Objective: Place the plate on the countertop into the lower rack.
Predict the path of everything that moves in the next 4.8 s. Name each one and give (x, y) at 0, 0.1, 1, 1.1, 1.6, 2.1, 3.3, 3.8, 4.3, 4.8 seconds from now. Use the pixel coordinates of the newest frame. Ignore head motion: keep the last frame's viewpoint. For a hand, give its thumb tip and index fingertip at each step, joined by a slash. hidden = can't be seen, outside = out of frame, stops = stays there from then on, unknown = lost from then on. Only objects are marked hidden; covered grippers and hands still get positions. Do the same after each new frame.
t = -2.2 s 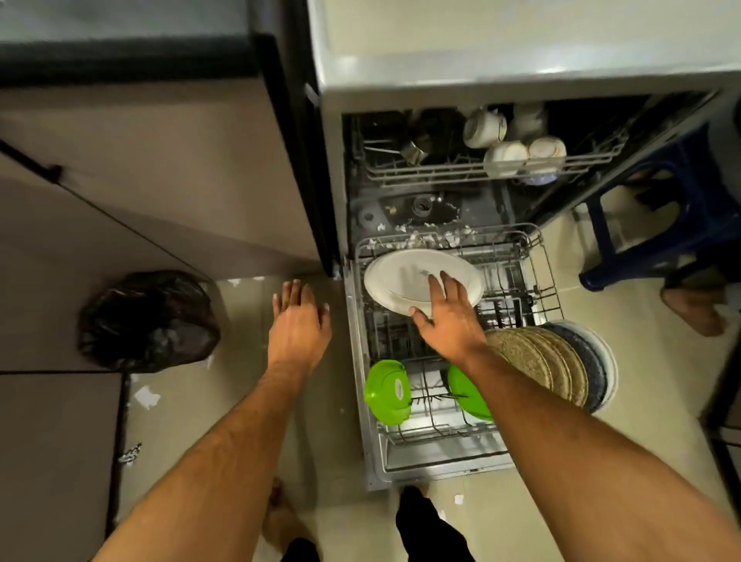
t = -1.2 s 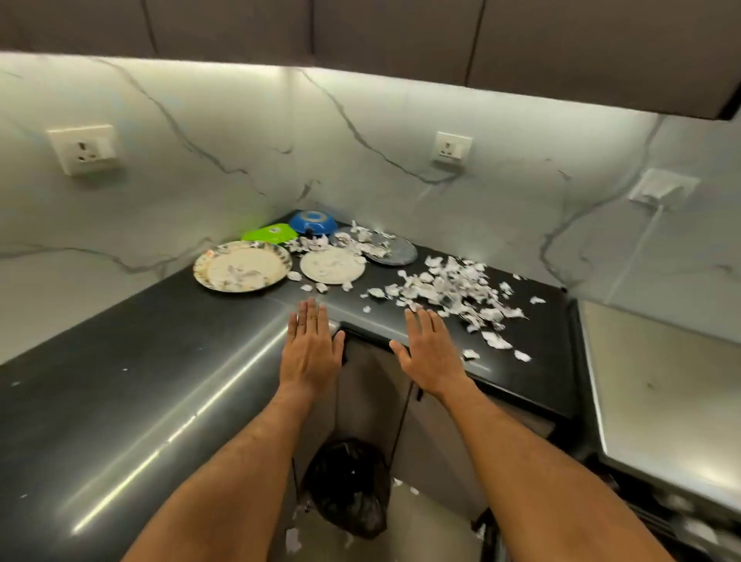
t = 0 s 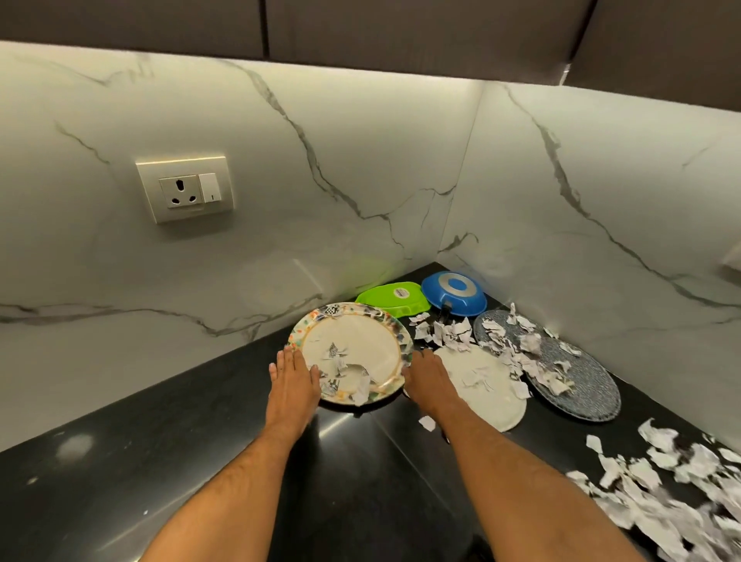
large cream plate with patterned rim: (350, 352) (349, 353) (374, 313) (382, 302) (447, 327) (544, 516) outside hidden outside outside
left hand: (313, 367)/(294, 348) (303, 363)/(290, 349) (303, 325)/(303, 321) (310, 315)/(311, 312) (350, 337)/(362, 331) (414, 523)/(428, 538) outside outside outside outside
right hand: (408, 367)/(413, 357) (408, 363)/(411, 356) (435, 341)/(441, 328) (448, 332)/(452, 324) (546, 379)/(546, 376) outside unknown

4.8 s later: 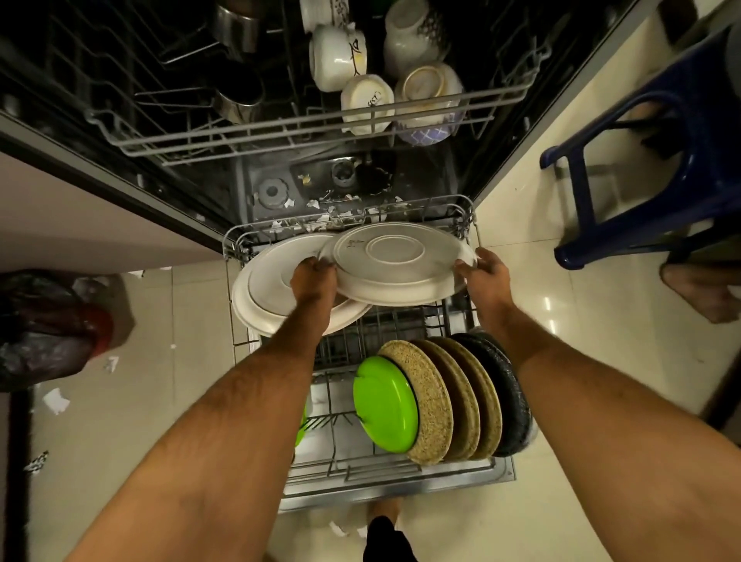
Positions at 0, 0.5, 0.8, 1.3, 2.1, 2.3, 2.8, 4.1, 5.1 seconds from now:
left hand: (328, 264)/(328, 265) (311, 279)/(307, 265) (248, 330)/(223, 303) outside unknown
right hand: (458, 267)/(477, 253) (464, 278)/(486, 261) (405, 316)/(436, 273) outside unknown

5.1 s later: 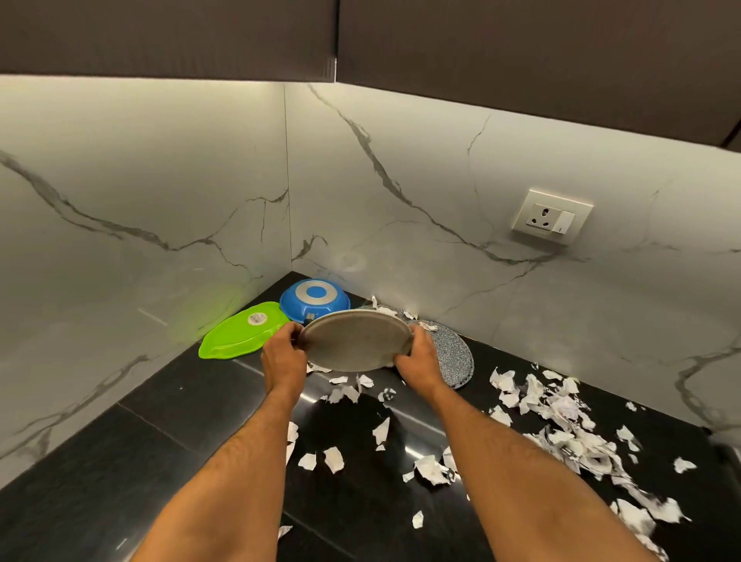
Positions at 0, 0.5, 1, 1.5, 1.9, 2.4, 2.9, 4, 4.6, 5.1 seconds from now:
small off-white plate: (355, 341) (367, 352) (415, 433) outside outside outside outside outside outside outside
left hand: (293, 353)/(307, 337) (303, 359)/(312, 339) (356, 429)/(353, 411) outside outside outside outside outside outside outside
right hand: (394, 362)/(402, 333) (415, 365)/(418, 349) (470, 443)/(474, 426) outside outside outside unknown

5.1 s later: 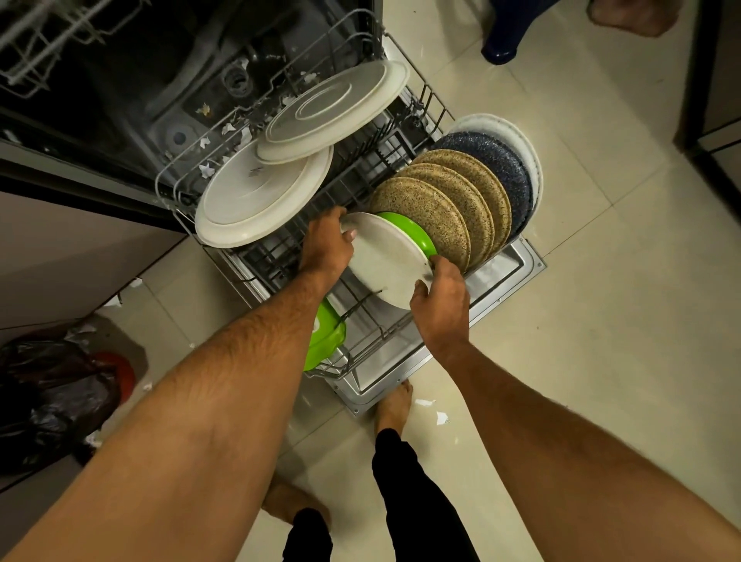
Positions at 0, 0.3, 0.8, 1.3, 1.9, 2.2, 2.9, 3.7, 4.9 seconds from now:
left hand: (354, 231)/(344, 209) (332, 250)/(328, 228) (62, 413)/(12, 362) unknown
right hand: (423, 285)/(431, 264) (415, 295)/(434, 264) (193, 387)/(218, 330) unknown

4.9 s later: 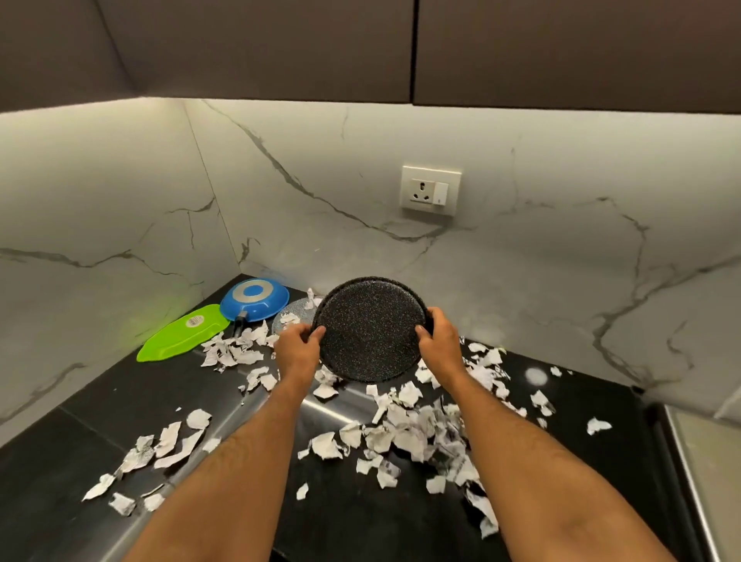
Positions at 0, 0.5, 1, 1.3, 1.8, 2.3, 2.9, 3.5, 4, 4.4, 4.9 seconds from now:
dark speckled plate: (370, 329) (403, 421) outside outside outside outside outside outside outside outside outside
left hand: (322, 329)/(318, 332) (337, 420)/(333, 414) outside outside outside outside outside outside outside outside outside
right hand: (419, 328)/(418, 318) (462, 445)/(466, 433) outside outside outside outside outside outside outside outside outside

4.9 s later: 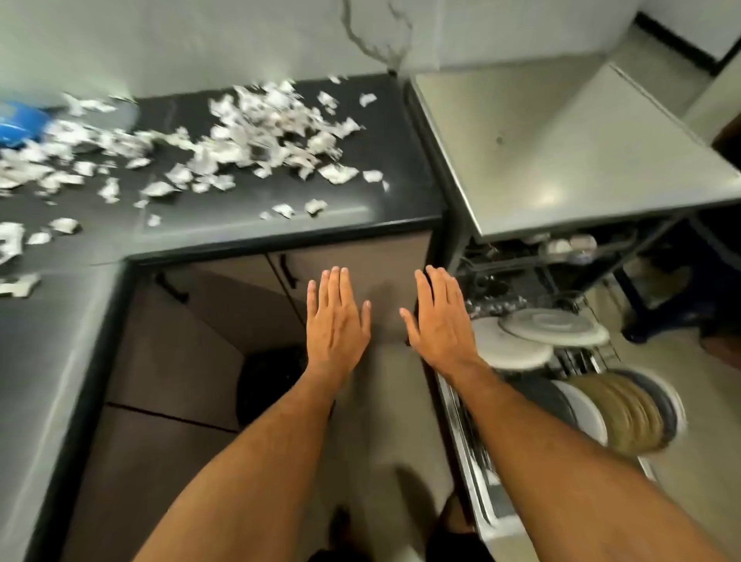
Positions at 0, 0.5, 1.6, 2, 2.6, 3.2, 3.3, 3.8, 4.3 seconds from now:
dark speckled plate: (97, 117) (97, 117) (97, 117) (97, 117) (97, 117) (92, 122) (85, 110) (52, 56) (75, 64)
left hand: (365, 303)/(339, 273) (127, 223)/(64, 190) (25, 89)/outside (7, 93)/outside (45, 116)/(36, 123) (32, 127)/(41, 132) (22, 119)/(32, 120) outside (11, 81)/(11, 85)
right hand: (404, 310)/(423, 274) (202, 212)/(211, 154) (93, 78)/(89, 35) (74, 83)/(72, 49) (105, 108)/(117, 94) (129, 104)/(130, 93) (124, 94)/(122, 84) (108, 42)/(91, 23) (140, 43)/(116, 29)

